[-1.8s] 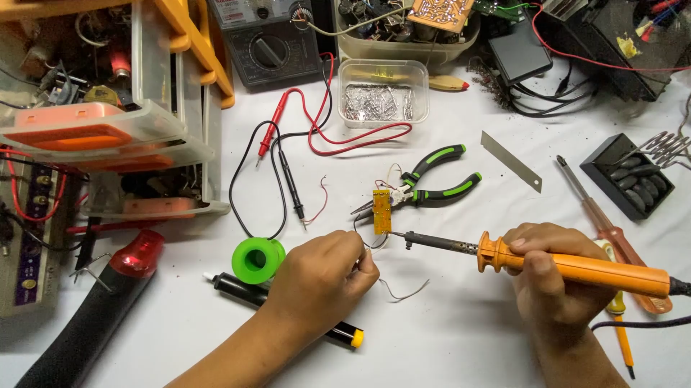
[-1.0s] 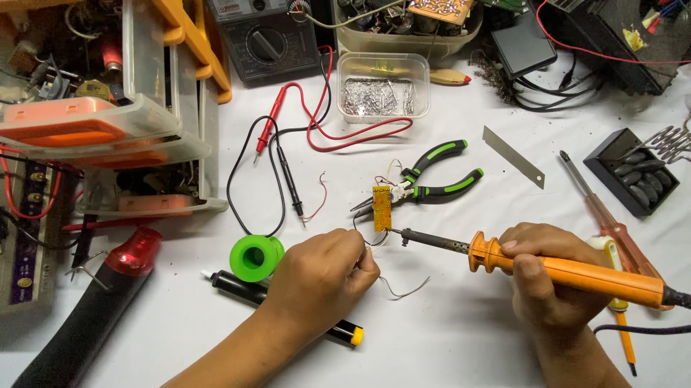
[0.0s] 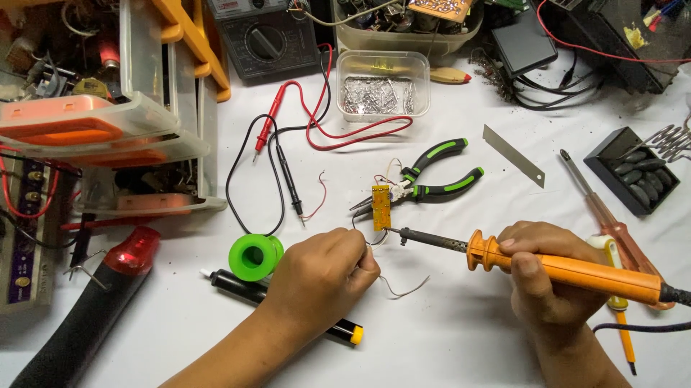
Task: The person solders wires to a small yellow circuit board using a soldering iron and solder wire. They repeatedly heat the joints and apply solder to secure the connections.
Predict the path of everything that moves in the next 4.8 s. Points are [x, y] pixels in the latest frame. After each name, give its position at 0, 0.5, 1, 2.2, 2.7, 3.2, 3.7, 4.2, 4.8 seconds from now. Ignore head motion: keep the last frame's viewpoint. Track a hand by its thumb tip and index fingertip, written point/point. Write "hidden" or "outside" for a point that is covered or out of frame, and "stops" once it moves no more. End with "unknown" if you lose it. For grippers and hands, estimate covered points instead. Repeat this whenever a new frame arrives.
orange soldering iron: [532, 262] [531, 261] [538, 263] [572, 260] [590, 251] [585, 250] [496, 270] [485, 274] [481, 267]
short piece of thin wire: [402, 294] [402, 294] [402, 294] [402, 294] [425, 287] [422, 289] [424, 298] [429, 308] [422, 303]
left hand: [353, 248]/[342, 268] [353, 248]/[340, 269] [353, 250]/[341, 271] [400, 351]/[357, 335] [413, 290]/[394, 303] [404, 280]/[396, 296] [406, 285]/[389, 305] [415, 294]/[393, 314] [410, 288]/[385, 309]
right hand: [524, 251]/[514, 247] [522, 251]/[511, 246] [533, 255]/[520, 249] [586, 249]/[568, 250] [614, 252]/[592, 239] [562, 273]/[579, 259] [449, 301]/[489, 292] [440, 308]/[479, 303] [439, 306]/[475, 296]

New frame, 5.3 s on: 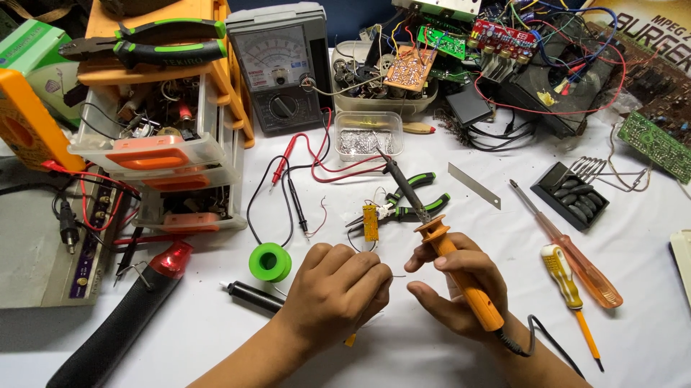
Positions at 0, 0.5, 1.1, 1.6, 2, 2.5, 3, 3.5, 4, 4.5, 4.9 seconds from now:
orange soldering iron: [445, 250] [441, 251] [448, 242] [449, 240] [503, 229] [551, 206] [517, 233] stops
short piece of thin wire: [396, 277] [399, 283] [408, 292] [410, 300] [360, 303] [371, 286] [369, 278] [370, 281] stops
left hand: [382, 266]/[373, 281] [387, 274]/[376, 288] [388, 296]/[408, 295] [406, 311]/[414, 306] [361, 288]/[366, 280] [366, 268]/[373, 264] [367, 257]/[369, 258] [367, 261]/[371, 260] stops
right hand: [413, 288]/[442, 267] [410, 286]/[434, 270] [417, 292]/[446, 259] [420, 294]/[449, 258] [503, 256]/[509, 216] [572, 225]/[564, 201] [530, 241]/[522, 226] [528, 243]/[520, 227] stops

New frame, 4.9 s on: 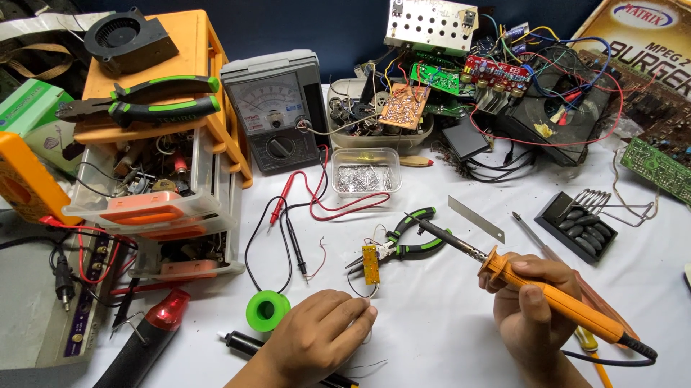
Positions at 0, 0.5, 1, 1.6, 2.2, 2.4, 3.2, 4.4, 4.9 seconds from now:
orange soldering iron: [516, 279] [517, 279] [516, 279] [515, 279] [515, 280] [514, 279] [508, 283] [487, 293] [480, 299]
short piece of thin wire: [369, 335] [370, 335] [372, 333] [371, 333] [372, 331] [371, 331] [374, 284] [371, 277] [370, 277]
left hand: [367, 315]/[371, 312] [366, 315]/[372, 312] [365, 314]/[371, 310] [366, 312]/[372, 311] [366, 312]/[371, 309] [367, 311]/[371, 310] [373, 297]/[371, 297] [371, 289]/[369, 291] [372, 290]/[368, 291]
right hand: [530, 288]/[519, 269] [530, 287]/[519, 269] [529, 288]/[520, 269] [530, 288]/[520, 270] [528, 288]/[518, 272] [529, 289]/[518, 271] [518, 292]/[507, 276] [495, 293]/[476, 287] [484, 296]/[468, 291]

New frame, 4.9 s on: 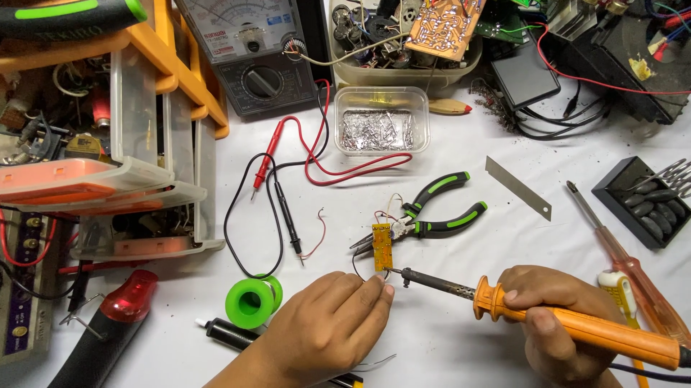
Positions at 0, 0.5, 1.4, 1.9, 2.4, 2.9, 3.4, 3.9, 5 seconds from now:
orange soldering iron: [531, 313] [527, 312] [527, 311] [527, 311] [531, 312] [530, 311] [548, 314] [540, 314] [528, 312]
right hand: [538, 311]/[513, 299] [534, 309]/[510, 298] [534, 310]/[510, 297] [533, 309]/[509, 297] [542, 312]/[514, 298] [539, 314]/[512, 298] [562, 314]/[534, 299] [550, 314]/[522, 299] [537, 313]/[512, 299]

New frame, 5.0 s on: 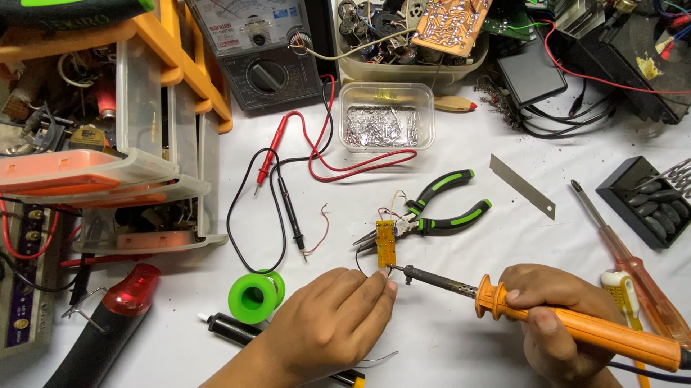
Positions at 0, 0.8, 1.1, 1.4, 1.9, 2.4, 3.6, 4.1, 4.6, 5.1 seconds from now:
orange soldering iron: [532, 310] [532, 310] [532, 309] [532, 310] [533, 310] [532, 309] [535, 312] [542, 314] [549, 314] [549, 313]
short piece of thin wire: [390, 273] [389, 272] [389, 272] [390, 272] [392, 307] stops
right hand: [541, 311]/[515, 298] [540, 311]/[515, 297] [542, 310]/[514, 297] [541, 310]/[513, 296] [540, 311]/[515, 297] [540, 310]/[515, 295] [545, 314]/[516, 297] [555, 312]/[528, 298] [563, 317]/[533, 301] [561, 315]/[534, 300]

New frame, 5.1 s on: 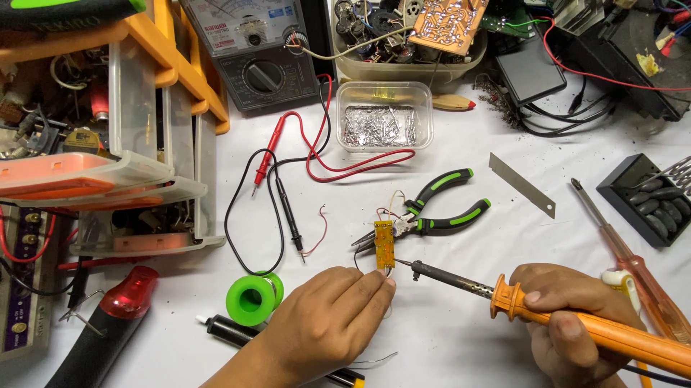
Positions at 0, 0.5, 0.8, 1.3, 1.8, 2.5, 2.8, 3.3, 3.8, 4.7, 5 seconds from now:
orange soldering iron: [548, 314] [547, 313] [549, 313] [548, 314] [550, 317] [551, 316] [554, 317] [564, 315] [577, 304] [486, 293] [507, 284]
short piece of thin wire: [390, 310] [390, 311] [389, 311] [389, 312] [389, 313] [388, 313] [389, 307] [377, 298] [351, 324] [412, 372] [430, 358]
left hand: [384, 285]/[386, 283] [382, 286]/[387, 284] [384, 287]/[386, 283] [383, 287]/[385, 285] [383, 287]/[384, 288] [381, 288]/[384, 287] [374, 284]/[385, 283] [375, 294]/[389, 286] [356, 319]/[365, 310] outside outside
right hand: [561, 316]/[533, 300] [559, 313]/[531, 297] [563, 315]/[536, 300] [563, 316]/[536, 301] [563, 318]/[535, 302] [564, 320]/[537, 304] [569, 321]/[541, 303] [580, 318]/[552, 300] [588, 327]/[573, 294] [417, 342]/[456, 307] [437, 331]/[484, 303]

